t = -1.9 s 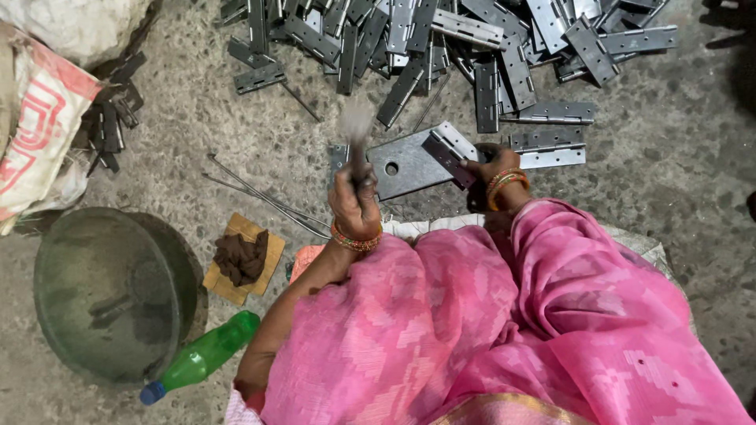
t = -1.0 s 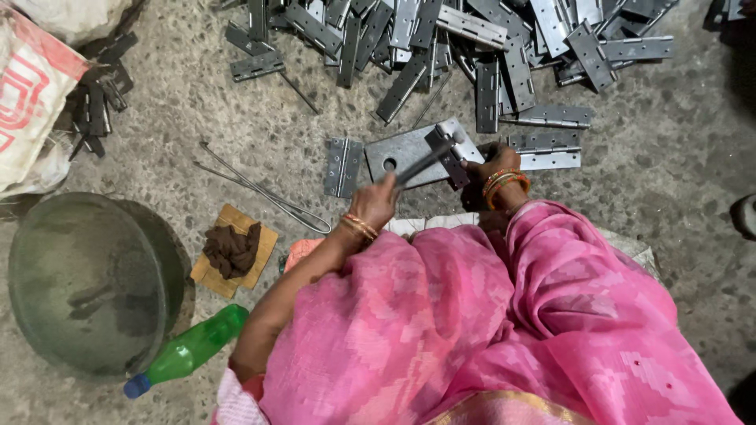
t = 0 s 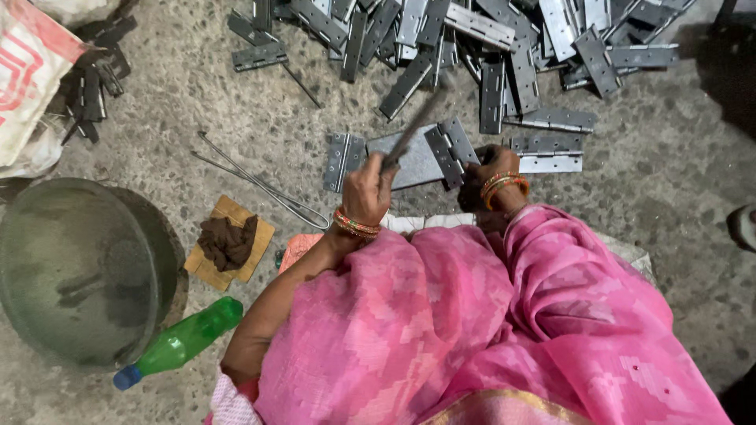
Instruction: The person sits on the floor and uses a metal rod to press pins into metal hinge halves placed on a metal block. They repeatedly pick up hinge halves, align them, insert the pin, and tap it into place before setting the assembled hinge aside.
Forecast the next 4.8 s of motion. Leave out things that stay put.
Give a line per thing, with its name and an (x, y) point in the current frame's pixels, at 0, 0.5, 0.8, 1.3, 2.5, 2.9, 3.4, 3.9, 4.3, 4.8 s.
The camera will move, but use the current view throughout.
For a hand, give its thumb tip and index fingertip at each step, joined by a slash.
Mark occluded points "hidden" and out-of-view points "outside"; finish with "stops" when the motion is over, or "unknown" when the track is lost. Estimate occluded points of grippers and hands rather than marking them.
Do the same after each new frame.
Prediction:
long metal bolt rod: (410, 130) (401, 173) (376, 137) (397, 178) (397, 179) (390, 154) (356, 171) (416, 78) (440, 136) (342, 63)
steel butt hinge: (452, 152) (452, 149) (452, 149) (456, 146) (462, 137) (453, 132) stops
left hand: (392, 169)/(384, 169) (384, 194)/(374, 194) (381, 170)/(378, 168) (383, 204)/(373, 199) (385, 201)/(376, 195) (380, 170)/(377, 173) (376, 172)/(380, 149) (398, 134)/(400, 125) (417, 161)/(413, 148) (359, 133)/(359, 110)
right hand: (462, 163)/(474, 154) (465, 160)/(477, 151) (465, 160)/(476, 151) (464, 160)/(480, 149) (467, 131)/(474, 119) (459, 133)/(466, 119) (456, 141)/(462, 126) stops

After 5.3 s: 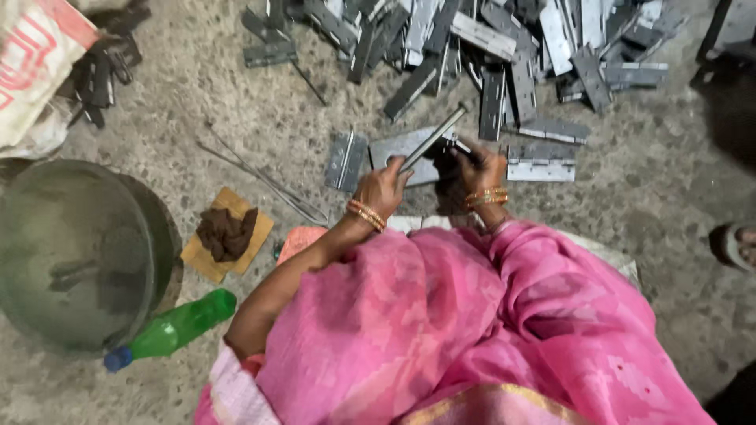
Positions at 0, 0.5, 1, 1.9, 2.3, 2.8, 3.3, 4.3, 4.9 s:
long metal bolt rod: (430, 141) (305, 142) (306, 139) (304, 147) stops
steel butt hinge: (455, 148) (469, 137) (469, 140) (330, 163) (349, 159) stops
steel butt hinge: (411, 90) (411, 90) (411, 90) (411, 90) (411, 90) (417, 81) (387, 109) (388, 140) (392, 136)
left hand: (409, 172)/(402, 161) (307, 153)/(303, 159) (306, 161)/(300, 159) (337, 158)/(334, 152) (387, 146)/(380, 130) (398, 105)/(395, 75) (391, 123)/(383, 113) (387, 158)/(378, 151) (387, 155)/(375, 144)
right hand: (454, 149)/(460, 133) (489, 126)/(498, 109) (486, 130)/(493, 115) (479, 173)/(473, 160) (486, 167)/(479, 155) (485, 169)/(481, 154) (470, 171)/(469, 157) (436, 189)/(435, 178) (431, 190)/(432, 178)

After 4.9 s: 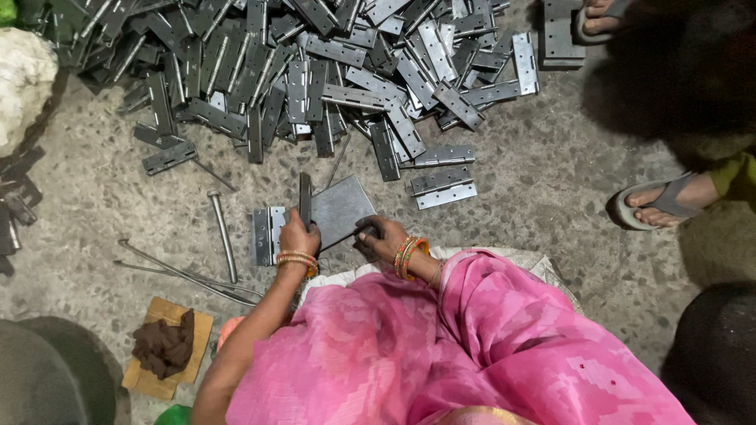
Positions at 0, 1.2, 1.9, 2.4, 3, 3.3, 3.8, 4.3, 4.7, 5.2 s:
long metal bolt rod: (223, 236) (223, 236) (223, 236) (223, 236) (223, 236) (225, 228) (228, 227) (225, 225) (253, 172) (348, 184)
steel butt hinge: (305, 201) (367, 217) (369, 215) (369, 219) (400, 189) (399, 178) (389, 172) (387, 174) (379, 178) (368, 195)
left hand: (311, 217)/(298, 209) (355, 230)/(358, 229) (354, 232)/(357, 234) (365, 235)/(365, 234) (261, 240)/(254, 235) (255, 258)/(235, 249) (256, 257)/(241, 248) (247, 248)/(233, 241) (267, 194)/(260, 194) (336, 199)/(337, 187)
right hand: (361, 237)/(360, 225) (363, 215)/(368, 200) (362, 218)/(369, 206) (367, 216)/(370, 212) (394, 191)/(406, 181) (392, 184)/(411, 164) (385, 181)/(403, 158) (393, 178)/(397, 157) (387, 185)/(394, 169) (379, 198)/(379, 183)

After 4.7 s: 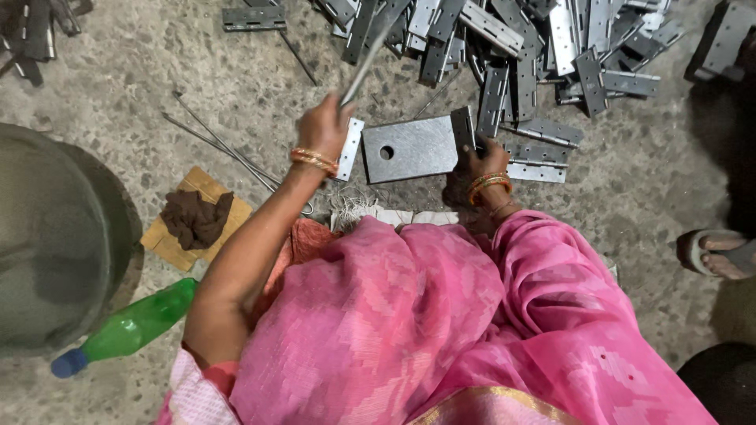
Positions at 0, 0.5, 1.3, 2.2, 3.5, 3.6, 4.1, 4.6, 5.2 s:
long metal bolt rod: (361, 71) (446, 124) (391, 117) (409, 151) (421, 147) (421, 129) (408, 175) (389, 134) (391, 174)
steel butt hinge: (463, 130) (443, 143) (441, 140) (429, 148) (437, 158) (442, 155) (444, 151) (448, 150) (443, 164)
left hand: (353, 101)/(343, 98) (416, 135)/(419, 123) (378, 139)/(369, 144) (391, 173)/(379, 175) (404, 169)/(395, 177) (403, 156)/(399, 161) (388, 191)/(380, 185) (387, 163)/(388, 159) (374, 199)/(365, 192)
right hand: (463, 140)/(476, 127) (450, 150)/(456, 135) (440, 163)/(455, 139) (438, 163)/(454, 147) (446, 166)/(462, 156) (455, 161)/(466, 157) (459, 156)/(468, 156) (460, 158)/(471, 159) (445, 173)/(455, 165)

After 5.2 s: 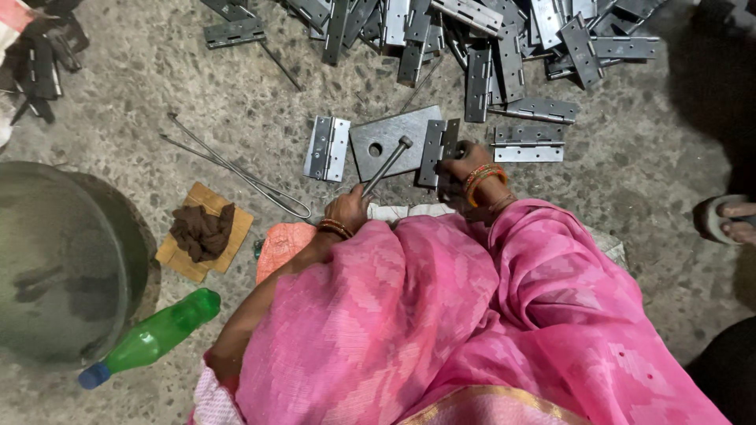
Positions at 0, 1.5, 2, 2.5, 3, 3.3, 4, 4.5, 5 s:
long metal bolt rod: (384, 169) (88, 282) (417, 102) (414, 139) (295, 118) (280, 134) (290, 137) stops
steel butt hinge: (438, 152) (434, 133) (432, 139) (434, 142) (445, 133) (413, 164) (361, 166) (337, 141) (337, 141)
left hand: (372, 195)/(363, 189) (309, 197)/(311, 160) (390, 143)/(392, 145) (399, 164)/(392, 160) (300, 140)/(296, 144) (286, 160)/(277, 154) (349, 170)/(344, 160) (344, 177)/(347, 170) (298, 161)/(295, 155)
right hand: (441, 162)/(451, 152) (436, 143)/(444, 121) (437, 149)/(442, 126) (436, 150)/(440, 127) (439, 137)/(446, 131) (416, 157)/(417, 159) (434, 149)/(439, 137) (518, 133)/(570, 124) (539, 128)/(573, 122)

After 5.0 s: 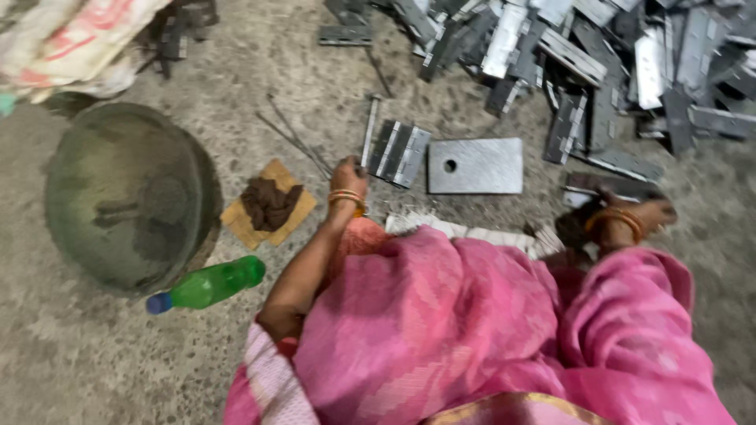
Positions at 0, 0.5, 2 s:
long metal bolt rod: (369, 133) (365, 129) (365, 25)
steel butt hinge: (607, 191) (590, 166) (514, 167)
left hand: (365, 164)/(363, 158) (357, 159)/(358, 151) (367, 90)/(384, 77)
right hand: (611, 186)/(648, 188) (607, 151)/(618, 151) (510, 170)/(517, 157)

